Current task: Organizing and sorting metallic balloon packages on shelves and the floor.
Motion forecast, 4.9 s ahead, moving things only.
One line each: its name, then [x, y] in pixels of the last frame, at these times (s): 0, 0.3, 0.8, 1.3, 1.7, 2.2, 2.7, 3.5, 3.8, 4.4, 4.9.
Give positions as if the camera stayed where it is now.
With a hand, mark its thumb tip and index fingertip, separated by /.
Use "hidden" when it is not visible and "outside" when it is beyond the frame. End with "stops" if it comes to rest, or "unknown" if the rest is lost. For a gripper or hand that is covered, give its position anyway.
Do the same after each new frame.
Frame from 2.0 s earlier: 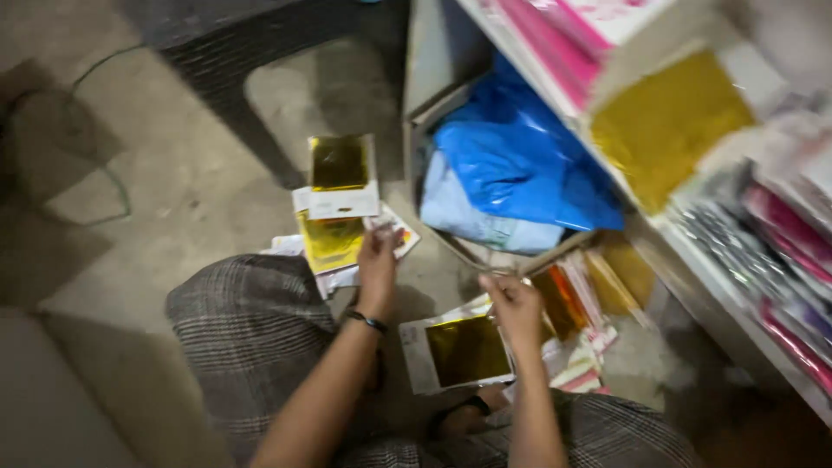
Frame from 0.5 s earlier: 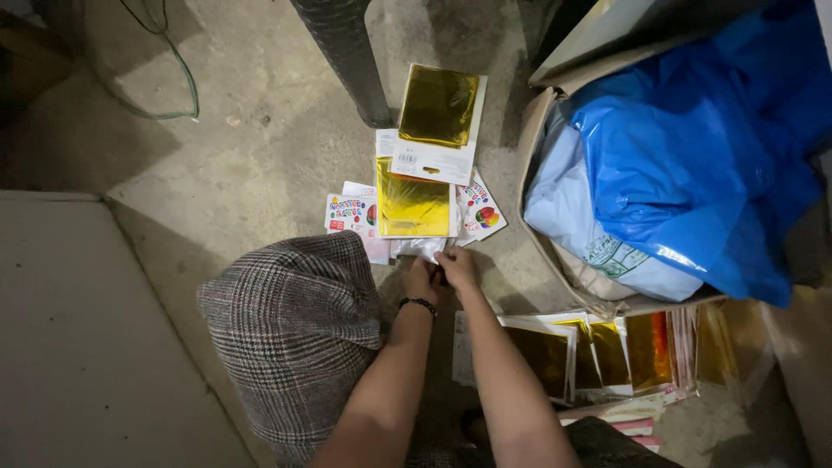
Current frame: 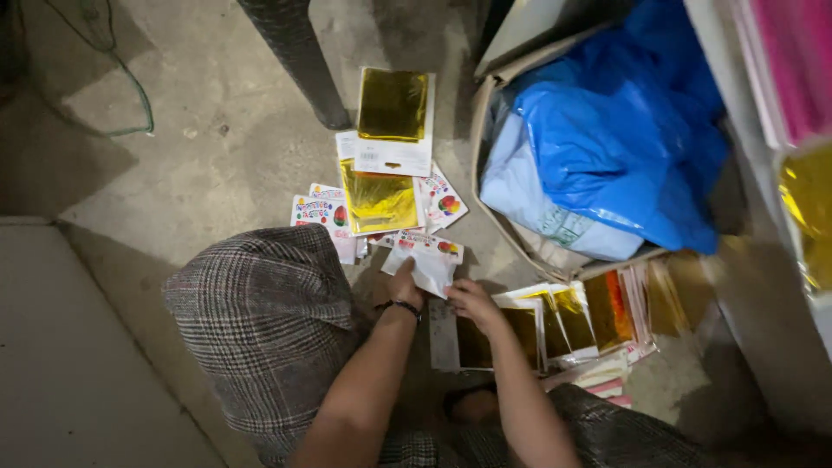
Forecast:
purple balloon packet: [422, 264] [435, 257] [472, 299] [482, 306] [473, 260] [508, 285] [549, 297] [567, 339] [581, 363] [625, 441] outside
left hand: [410, 258]/[412, 256] [432, 260]/[431, 261] [504, 364]/[507, 324] [440, 270]/[444, 277] [445, 274]/[454, 265] [481, 298]/[472, 260] [498, 292]/[498, 280] [539, 343]/[546, 294] [569, 353]/[569, 327] [673, 411]/[660, 406] outside
right hand: [445, 288]/[448, 287] [469, 275]/[481, 262] [495, 286]/[490, 275] [515, 297]/[512, 275] [523, 293]/[542, 264] [539, 302]/[542, 274] [575, 336]/[640, 310] [617, 361]/[627, 344] [662, 378]/[663, 364] [691, 413]/[686, 400] outside

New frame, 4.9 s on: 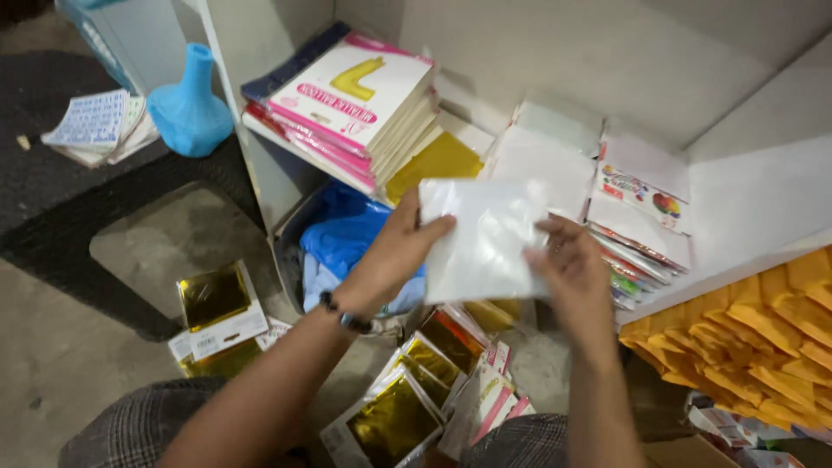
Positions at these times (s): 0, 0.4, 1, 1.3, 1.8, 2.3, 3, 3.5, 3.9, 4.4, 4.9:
purple balloon packet: [484, 239] [535, 132] [546, 119] [561, 123] [565, 130] [571, 136] stops
left hand: [448, 212]/[449, 193] [497, 113]/[476, 86] [503, 91]/[499, 78] [527, 104]/[518, 107] [548, 124]/[518, 89] [531, 114]/[500, 91] [245, 308]/[230, 294] [249, 421]/[248, 421] [259, 423]/[265, 423] [287, 426]/[282, 416] [304, 402]/[309, 401]
right hand: [528, 254]/[543, 226] [581, 181]/[596, 158] [537, 155]/[550, 134] [540, 154]/[560, 133] [544, 158]/[571, 131] [591, 217]/[610, 177] [366, 317]/[379, 307] [306, 396]/[304, 396] [317, 405]/[311, 397] [307, 418]/[305, 401] [306, 394]/[307, 396]

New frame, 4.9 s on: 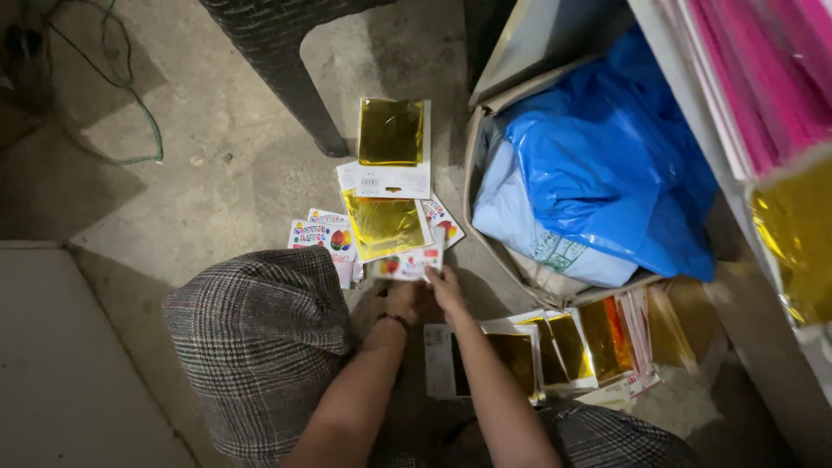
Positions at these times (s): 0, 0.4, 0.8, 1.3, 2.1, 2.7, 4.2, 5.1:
white balloon packet: [407, 263] [450, 292] [502, 302] [640, 425] [691, 365] [702, 436] outside outside
left hand: [421, 273]/[425, 273] [400, 268]/[409, 264] [458, 306]/[455, 291] [538, 361]/[549, 350] [546, 375]/[551, 333] [604, 382]/[597, 378] [676, 451]/[671, 436] outside
right hand: [427, 269]/[426, 269] [468, 302]/[468, 289] [526, 315]/[521, 300] [693, 398]/[676, 363] [634, 382]/[608, 377] [722, 406]/[717, 381] outside/[699, 447] outside

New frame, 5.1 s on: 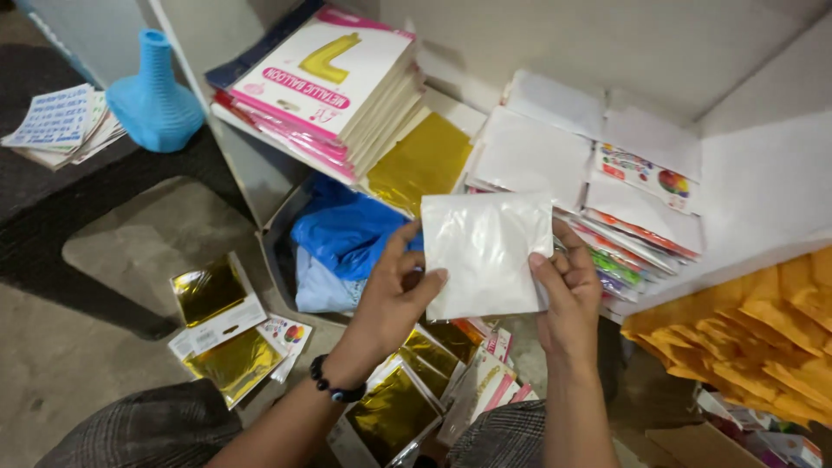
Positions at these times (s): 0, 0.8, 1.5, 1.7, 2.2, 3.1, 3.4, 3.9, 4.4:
white balloon packet: [487, 255] [633, 170] [650, 182] [636, 190] [624, 172] stops
left hand: [442, 274]/[420, 221] [592, 154]/[589, 142] [597, 167]/[586, 161] [593, 171]/[587, 168] [443, 231]/[433, 197] [279, 372]/[282, 375] [276, 387]/[278, 387] [250, 418]/[256, 421] [210, 435]/[211, 434]
right hand: [534, 257]/[549, 221] [648, 257]/[684, 228] [632, 256]/[709, 238] [621, 264]/[694, 248] [509, 275]/[518, 269] [314, 377]/[308, 365] [323, 376]/[316, 363] [303, 378]/[302, 373] [295, 389]/[288, 384]

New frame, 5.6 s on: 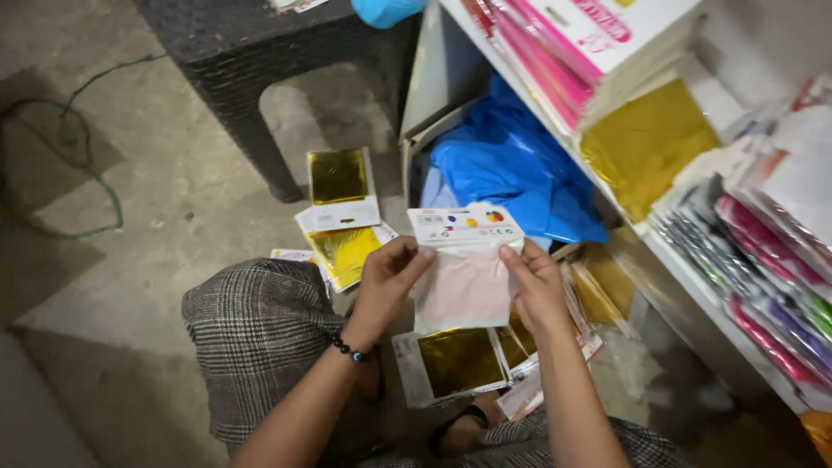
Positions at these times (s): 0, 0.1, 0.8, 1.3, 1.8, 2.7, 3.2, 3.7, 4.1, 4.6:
pale pink balloon packet: [464, 266] [489, 242] [632, 320] [801, 231] outside outside outside stops
pale pink balloon packet: [294, 257] [294, 257] [294, 257] [294, 257] [294, 257] [294, 257] [294, 257] [294, 257] [294, 257] [264, 268]
left hand: [424, 256]/[421, 254] [448, 252]/[441, 257] [569, 262]/[554, 247] [667, 142]/[651, 112] [787, 107]/[776, 96] outside/[828, 93] outside/[788, 98] [457, 160]/[459, 150] [302, 238]/[302, 235] [274, 295]/[264, 294]
right hand: [506, 254]/[506, 248] [525, 250]/[543, 239] [663, 279]/[652, 279] [741, 305]/[804, 279] outside outside outside [565, 271]/[567, 269] [393, 295]/[403, 299] [331, 315]/[330, 304]

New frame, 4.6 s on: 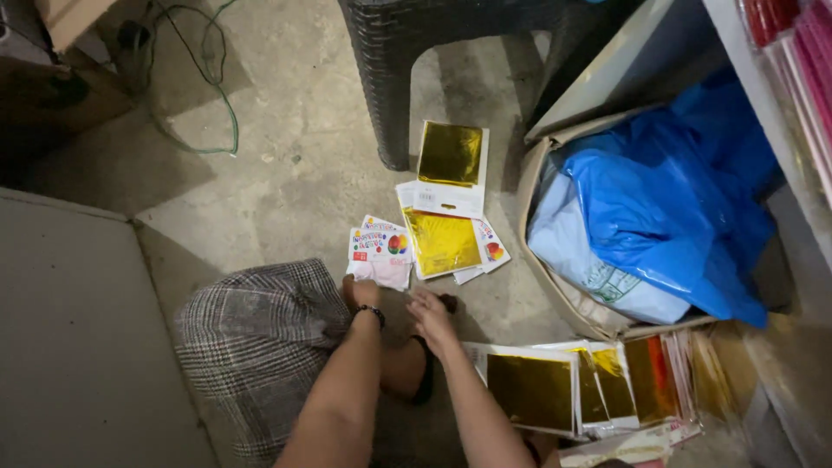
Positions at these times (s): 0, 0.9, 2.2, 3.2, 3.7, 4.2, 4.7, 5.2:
pale pink balloon packet: [378, 256] [396, 263] outside hidden hidden hidden hidden hidden
white balloon packet with colorful header: [382, 227] [378, 237] outside hidden hidden hidden hidden hidden
left hand: [365, 268]/[355, 264] [388, 273]/[369, 270] [771, 460]/[780, 419] outside outside outside outside outside
right hand: [414, 303]/[414, 290] [418, 292]/[416, 286] outside outside outside outside outside outside

